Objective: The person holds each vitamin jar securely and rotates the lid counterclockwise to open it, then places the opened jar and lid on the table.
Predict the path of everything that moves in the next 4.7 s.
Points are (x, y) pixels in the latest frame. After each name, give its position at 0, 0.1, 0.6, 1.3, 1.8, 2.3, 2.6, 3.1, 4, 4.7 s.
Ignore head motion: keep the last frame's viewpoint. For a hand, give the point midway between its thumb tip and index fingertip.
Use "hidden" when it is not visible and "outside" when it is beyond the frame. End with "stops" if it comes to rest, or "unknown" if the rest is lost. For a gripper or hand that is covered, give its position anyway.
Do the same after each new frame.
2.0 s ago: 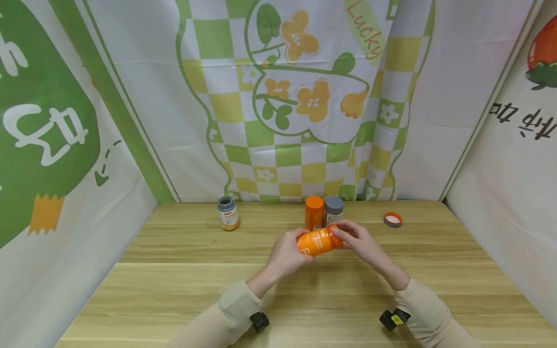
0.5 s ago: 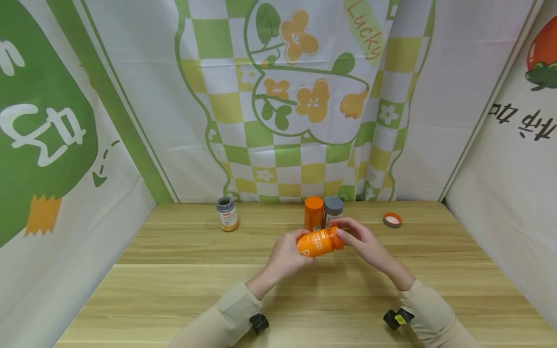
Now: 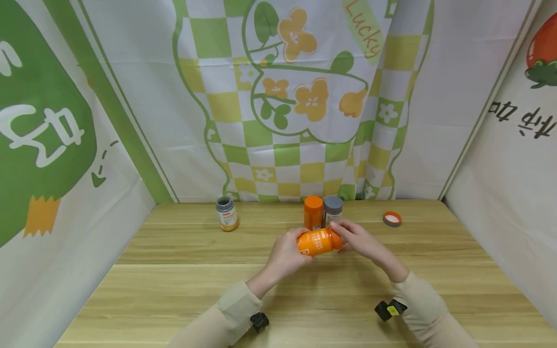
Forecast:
right hand: (322, 225) (322, 227) (322, 230) (322, 232) (323, 234) (325, 236) (325, 235) (326, 227) (325, 233) (327, 236)

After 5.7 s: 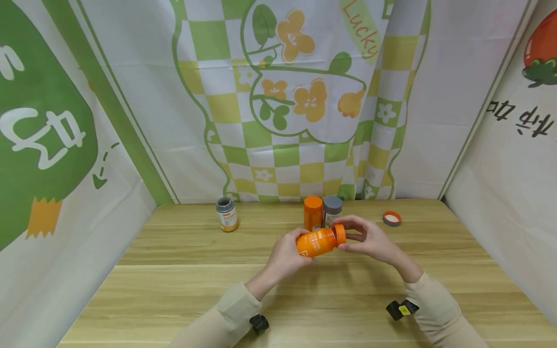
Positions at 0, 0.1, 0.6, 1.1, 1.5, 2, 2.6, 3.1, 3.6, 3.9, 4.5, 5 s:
orange vitamin bottle with white lettering: (316, 243) (316, 241) (311, 240) (304, 235) (296, 232) (288, 229) (277, 225) (268, 224) (258, 224) (252, 222) (239, 221) (233, 222)
orange screw cap with white liner: (340, 234) (340, 233) (343, 231) (346, 230) (351, 232) (355, 232) (359, 234) (364, 236) (370, 236) (375, 235) (384, 232) (389, 231)
left hand: (305, 246) (305, 246) (303, 244) (296, 239) (288, 237) (281, 234) (271, 231) (262, 230) (254, 229) (247, 227) (235, 225) (230, 226)
right hand: (329, 233) (330, 232) (333, 228) (337, 228) (341, 229) (346, 229) (351, 232) (353, 231) (358, 232) (362, 231) (370, 230) (375, 228)

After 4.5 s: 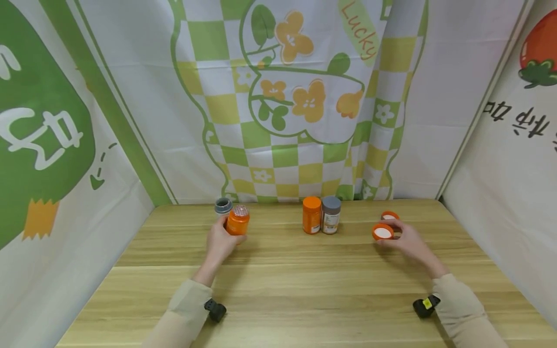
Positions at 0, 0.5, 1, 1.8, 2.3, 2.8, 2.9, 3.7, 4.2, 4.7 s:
orange vitamin bottle with white lettering: (238, 221) (232, 223) (227, 223) (221, 226) stops
orange screw cap with white liner: (383, 232) (388, 231) (391, 232) (397, 232) stops
left hand: (234, 226) (228, 227) (223, 227) (218, 229) (216, 229) (216, 230) (216, 230) (215, 231) (214, 232) (212, 233)
right hand: (369, 230) (373, 228) (377, 229) (382, 230) (384, 230) (385, 230) (385, 230) (387, 231) (387, 230) (392, 233)

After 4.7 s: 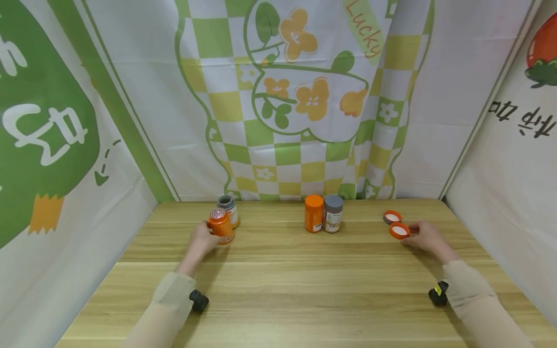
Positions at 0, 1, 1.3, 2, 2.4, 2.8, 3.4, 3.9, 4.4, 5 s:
left hand: (214, 231) (221, 240) (229, 238) (249, 228) (257, 225) (267, 222) (280, 218) (287, 216) (291, 216) (299, 214)
right hand: (394, 233) (396, 244) (393, 245) (375, 242) (365, 238) (354, 235) (346, 237) (341, 236) (336, 236) (334, 237)

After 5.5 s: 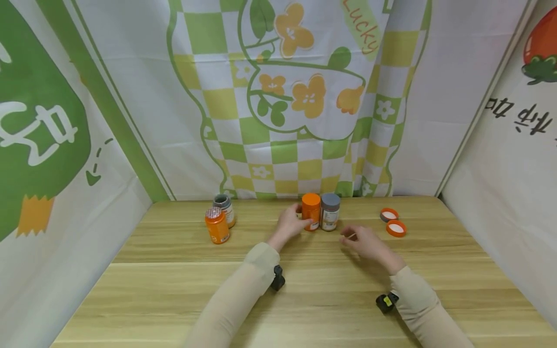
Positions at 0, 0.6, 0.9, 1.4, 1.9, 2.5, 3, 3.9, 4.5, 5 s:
plain orange jar with orange lid: (311, 212) (310, 211) (309, 212) (307, 214) (306, 215) (308, 219) (307, 224) (309, 235) (310, 240) (311, 241)
left hand: (301, 212) (303, 213) (303, 214) (300, 218) (297, 221) (297, 226) (296, 230) (297, 241) (298, 244) (299, 246)
right hand: (331, 235) (332, 234) (332, 234) (331, 232) (327, 226) (321, 220) (317, 217) (311, 221) (307, 225) (308, 226)

